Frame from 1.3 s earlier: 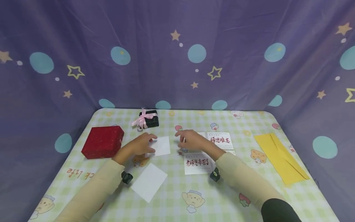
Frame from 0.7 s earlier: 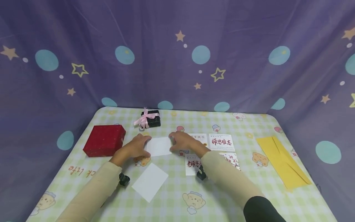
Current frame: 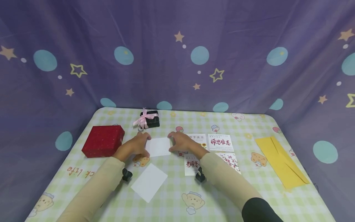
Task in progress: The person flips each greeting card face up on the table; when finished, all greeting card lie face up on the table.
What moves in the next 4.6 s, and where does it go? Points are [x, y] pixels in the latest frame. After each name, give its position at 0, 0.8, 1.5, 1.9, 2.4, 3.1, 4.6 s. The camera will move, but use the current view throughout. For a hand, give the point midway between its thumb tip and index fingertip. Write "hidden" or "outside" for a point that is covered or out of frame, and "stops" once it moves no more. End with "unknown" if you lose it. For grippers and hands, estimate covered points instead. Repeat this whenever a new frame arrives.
white greeting card with red calligraphy: [159, 147] [159, 146] [161, 142] [164, 129] [165, 130] [167, 136] [168, 142]
left hand: [147, 147] [147, 146] [148, 135] [149, 134] [150, 131] [152, 135] [155, 142]
right hand: [165, 143] [164, 142] [166, 135] [168, 132] [171, 129] [173, 134] [173, 138]

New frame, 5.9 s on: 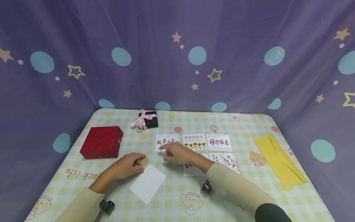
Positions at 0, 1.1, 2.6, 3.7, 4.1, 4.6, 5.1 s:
white greeting card with pink carnations: [148, 183] [148, 183] [148, 184] [148, 176] [146, 159] [150, 160] [152, 156]
left hand: [141, 163] [140, 178] [140, 178] [138, 169] [134, 161] stops
right hand: [157, 154] [153, 170] [151, 171] [148, 161] [150, 154] [152, 151] [156, 147]

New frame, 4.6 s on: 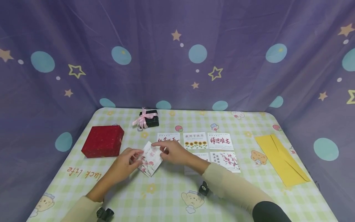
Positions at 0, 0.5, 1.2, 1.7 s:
white greeting card with pink carnations: [150, 159] [153, 155] [155, 150] [162, 154]
left hand: [138, 158] [136, 157] [138, 153] [146, 153]
right hand: [152, 150] [157, 146] [160, 145] [167, 150]

